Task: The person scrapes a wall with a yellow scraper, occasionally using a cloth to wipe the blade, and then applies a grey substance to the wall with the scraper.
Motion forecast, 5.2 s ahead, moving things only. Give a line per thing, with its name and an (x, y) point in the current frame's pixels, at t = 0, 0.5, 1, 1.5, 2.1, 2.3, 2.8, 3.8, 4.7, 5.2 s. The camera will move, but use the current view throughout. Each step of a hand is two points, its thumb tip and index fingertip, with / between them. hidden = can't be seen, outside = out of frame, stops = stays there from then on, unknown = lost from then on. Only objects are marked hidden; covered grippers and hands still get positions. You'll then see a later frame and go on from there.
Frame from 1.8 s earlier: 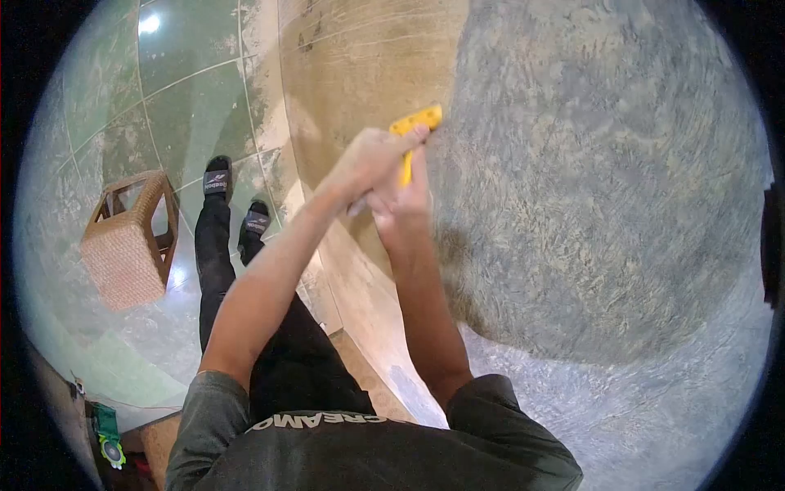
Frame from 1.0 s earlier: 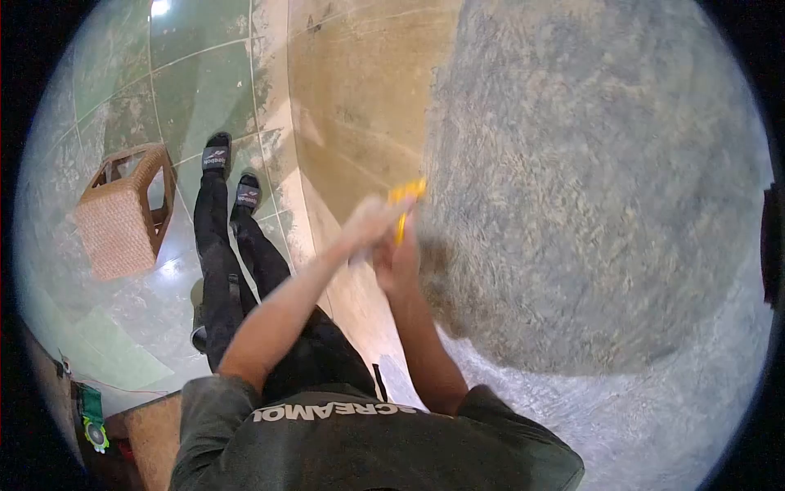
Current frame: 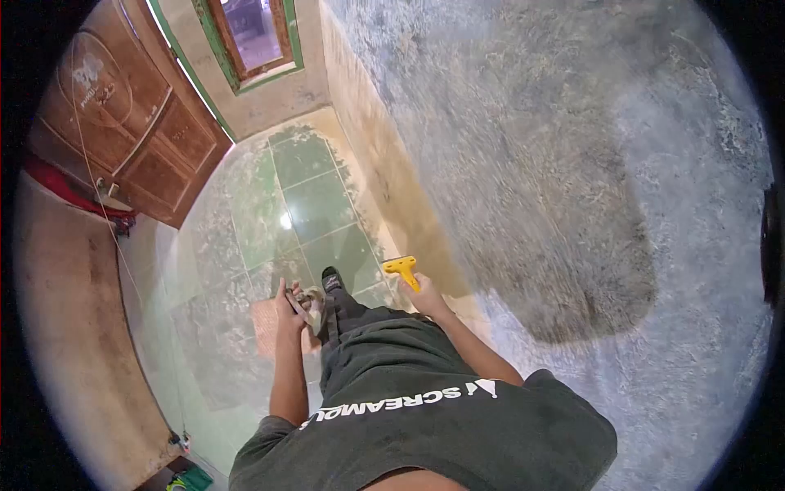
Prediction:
yellow scraper: (404, 270) (342, 206) (334, 156) (373, 127) (387, 133) (387, 135) (399, 163) (399, 156) stops
dirty grey-brown cloth: (303, 304) (278, 213) (300, 125) (337, 122) (353, 100) (357, 105) (357, 129) (359, 129) hidden hidden
left hand: (279, 279)/(295, 282) (274, 189)/(277, 194) (310, 105)/(305, 113) (362, 123)/(343, 127) (382, 117)/(376, 127) (382, 124)/(374, 131) (385, 154)/(384, 156) (391, 151)/(383, 156) (384, 143)/(376, 150) (389, 151)/(380, 159)
right hand: (403, 281)/(408, 284) (344, 212)/(350, 213) (339, 160)/(340, 163) (367, 132)/(372, 132) (377, 127)/(386, 142) (374, 128)/(382, 143) (389, 158)/(397, 172) (382, 153)/(394, 164) stops

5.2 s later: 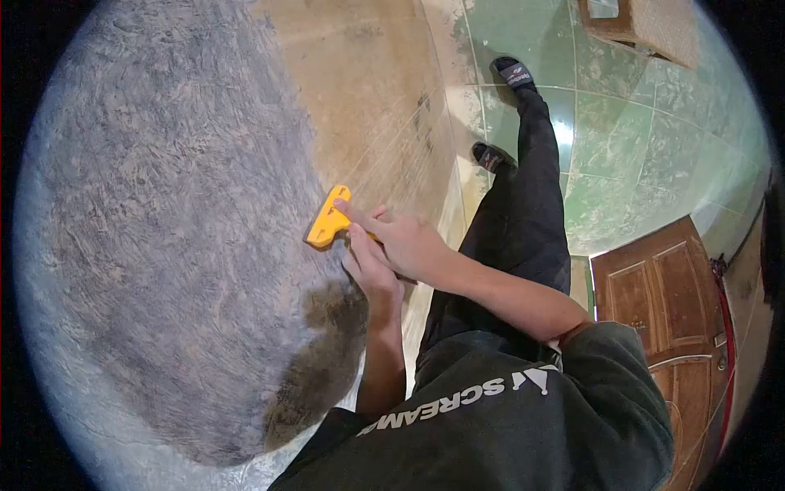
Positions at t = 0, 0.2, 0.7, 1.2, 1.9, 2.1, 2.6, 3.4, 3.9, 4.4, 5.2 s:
yellow scraper: (334, 218) (335, 217) (335, 157) (344, 247) (345, 190) (350, 170) (348, 206) (347, 210) (305, 56) (284, 39) (286, 44)
dirty grey-brown cloth: hidden hidden (409, 222) (408, 228) (407, 235) (409, 234) (397, 219) (380, 199) hidden hidden hidden
left hand: (345, 227)/(374, 206) (350, 224)/(376, 204) (350, 161)/(383, 152) (339, 252)/(368, 234) (349, 187)/(374, 176) (358, 169)/(384, 160) (347, 220)/(368, 218) (375, 228)/(364, 225) (290, 67)/(320, 61) (268, 56)/(305, 46) (268, 60)/(315, 56)
right hand: (365, 237)/(344, 202) (368, 237)/(345, 202) (364, 171)/(348, 140) (373, 266)/(356, 235) (377, 207)/(355, 178) (376, 179)/(365, 143) (368, 222)/(354, 184) (358, 220)/(348, 181) (320, 63)/(319, 36) (299, 39)/(299, 16) (300, 50)/(299, 23)

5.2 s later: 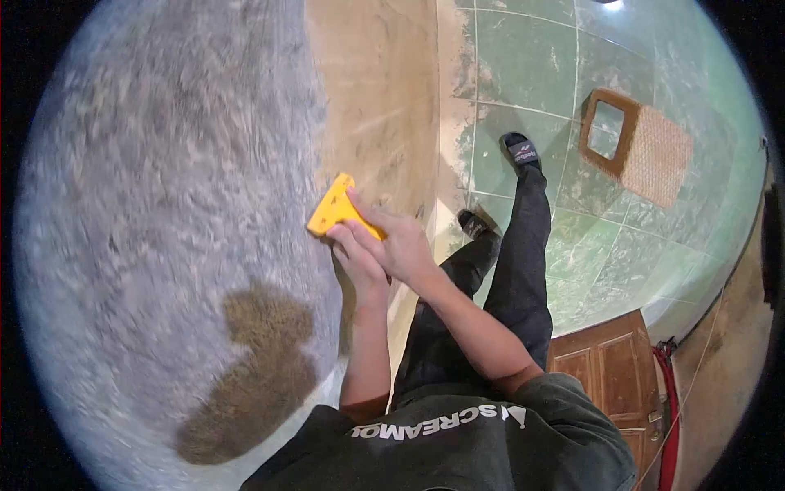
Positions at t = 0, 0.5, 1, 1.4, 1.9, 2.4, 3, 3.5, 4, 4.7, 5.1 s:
yellow scraper: (339, 210) (336, 216) (334, 176) (331, 157) (333, 165) (330, 154) (335, 180) (338, 295) (338, 207) (346, 291) (346, 271)
left hand: (324, 227)/(356, 214) (326, 242)/(345, 228) (323, 199)/(350, 189) (319, 184)/(340, 172) (318, 186)/(344, 170) (313, 174)/(337, 162) (318, 194)/(346, 180) (337, 304)/(334, 295) (339, 226)/(348, 221) (335, 311)/(347, 285) (343, 282)/(349, 271)
right hand: (354, 230)/(353, 194) (354, 238)/(351, 199) (351, 201)/(352, 166) (352, 184)/(351, 148) (351, 189)/(352, 156) (345, 176)/(351, 140) (355, 200)/(352, 161) (358, 314)/(350, 278) (351, 224)/(353, 184) (363, 310)/(359, 277) (359, 291)/(357, 258)

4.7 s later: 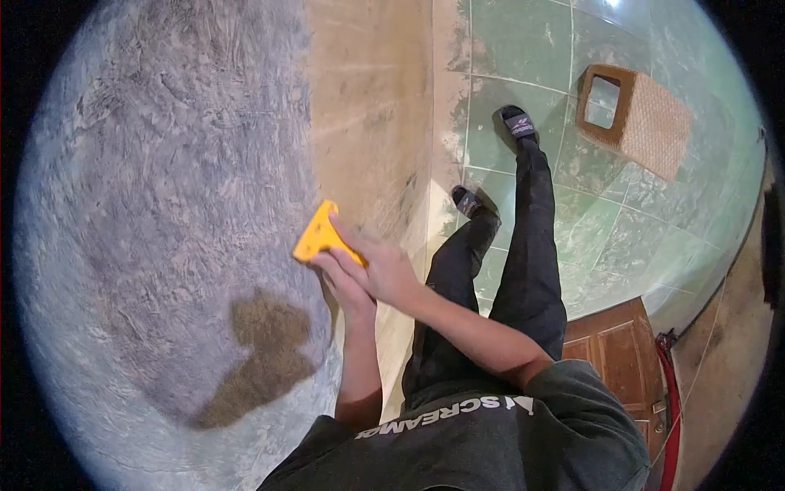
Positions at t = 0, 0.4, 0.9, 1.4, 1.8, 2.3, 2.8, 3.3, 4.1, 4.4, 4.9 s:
yellow scraper: (323, 236) (324, 214) outside (323, 225) (320, 166) (325, 76) (311, 187) (314, 56) (303, 113) (306, 62) outside
dirty grey-brown cloth: hidden hidden (385, 65) (384, 68) (384, 70) (384, 72) (376, 64) (368, 55) hidden hidden hidden
left hand: (310, 258)/(327, 236) (321, 229)/(330, 222) outside (331, 242)/(329, 227) (311, 184)/(326, 172) (306, 85)/(335, 92) (295, 212)/(327, 195) (293, 71)/(329, 75) (284, 149)/(312, 132) (291, 99)/(317, 89) outside
right hand: (340, 254)/(337, 214) (337, 232)/(335, 191) outside (341, 245)/(337, 204) (334, 186)/(332, 145) (342, 89)/(340, 58) (325, 205)/(323, 162) (325, 65)/(328, 32) (314, 115)/(320, 69) (310, 56)/(321, 18) outside

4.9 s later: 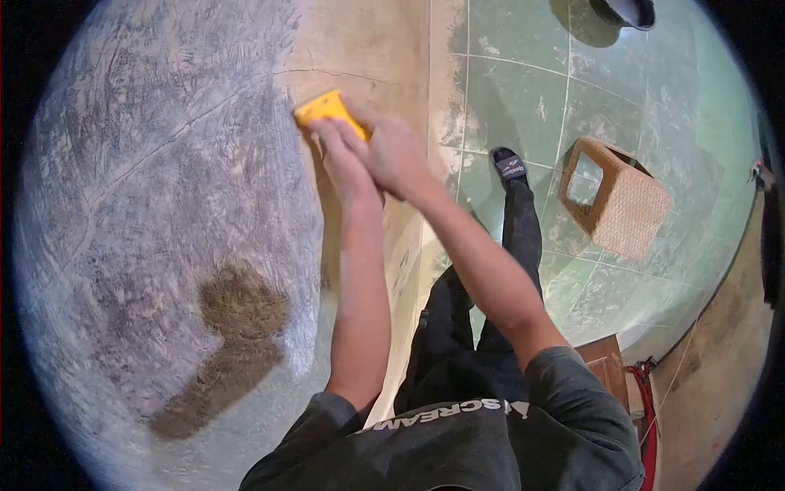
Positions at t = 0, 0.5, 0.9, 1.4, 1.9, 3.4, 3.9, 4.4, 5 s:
yellow scraper: (328, 112) (319, 256) (321, 141) (329, 185) (323, 198) (313, 203) (328, 153) (321, 193) (317, 224)
dirty grey-brown cloth: hidden (361, 243) (368, 216) (378, 176) hidden (367, 195) (378, 150) (376, 184) (366, 213)
left hand: (311, 127)/(335, 116) (312, 273)/(320, 253) (301, 169)/(337, 149) (316, 203)/(334, 189) (309, 222)/(324, 205) (303, 221)/(313, 201) (303, 178)/(328, 157) (314, 225)/(314, 209) (294, 249)/(318, 222)
right hand: (337, 128)/(349, 101) (329, 276)/(329, 230) (335, 169)/(342, 127) (342, 206)/(342, 163) (333, 221)/(335, 176) (325, 220)/(331, 172) (340, 170)/(347, 132) (332, 212)/(330, 165) (333, 243)/(331, 198)

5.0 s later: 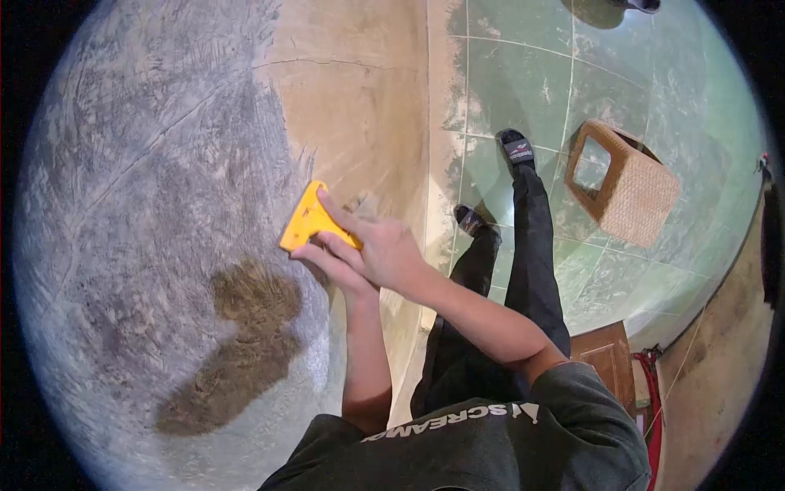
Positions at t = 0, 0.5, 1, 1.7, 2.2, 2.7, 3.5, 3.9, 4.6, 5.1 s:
yellow scraper: (313, 220) (340, 136) (307, 219) (344, 133) (311, 167) (334, 142) (364, 106) (297, 192) (344, 121) (324, 134)
dirty grey-brown cloth: (364, 205) (363, 207) (361, 210) (368, 179) (374, 157) (405, 220) (408, 173) (357, 185) (372, 158) (383, 140)
left hand: (291, 246)/(315, 216) (318, 154)/(349, 136) (288, 242)/(310, 216) (322, 148)/(354, 135) (294, 190)/(313, 174) (315, 156)/(350, 141) (354, 107)/(383, 112) (279, 215)/(308, 188) (326, 130)/(359, 128) (309, 145)/(339, 140)
right hand: (329, 239)/(325, 192) (350, 152)/(355, 121) (325, 238)/(325, 195) (355, 148)/(362, 125) (325, 186)/(325, 141) (349, 157)/(356, 129) (376, 113)/(382, 117) (316, 212)/(317, 166) (362, 133)/(365, 107) (334, 152)/(339, 120)

